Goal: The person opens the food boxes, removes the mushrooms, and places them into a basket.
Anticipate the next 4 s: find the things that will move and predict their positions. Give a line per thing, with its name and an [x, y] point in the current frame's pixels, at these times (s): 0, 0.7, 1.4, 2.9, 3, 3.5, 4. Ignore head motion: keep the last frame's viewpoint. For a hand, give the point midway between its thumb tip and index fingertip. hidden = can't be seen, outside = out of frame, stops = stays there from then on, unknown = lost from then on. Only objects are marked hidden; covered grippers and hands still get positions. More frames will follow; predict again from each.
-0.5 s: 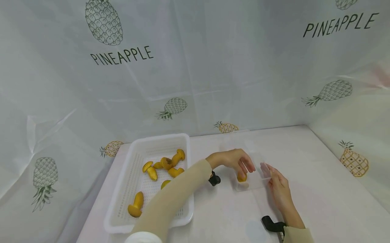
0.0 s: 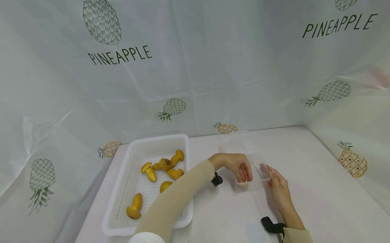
yellow mushroom: [242, 180] [242, 180] [243, 179] [235, 155] [230, 154] [201, 148] [169, 157]
left hand: [248, 185] [247, 185] [247, 184] [236, 153] [231, 152] [200, 144] [168, 153]

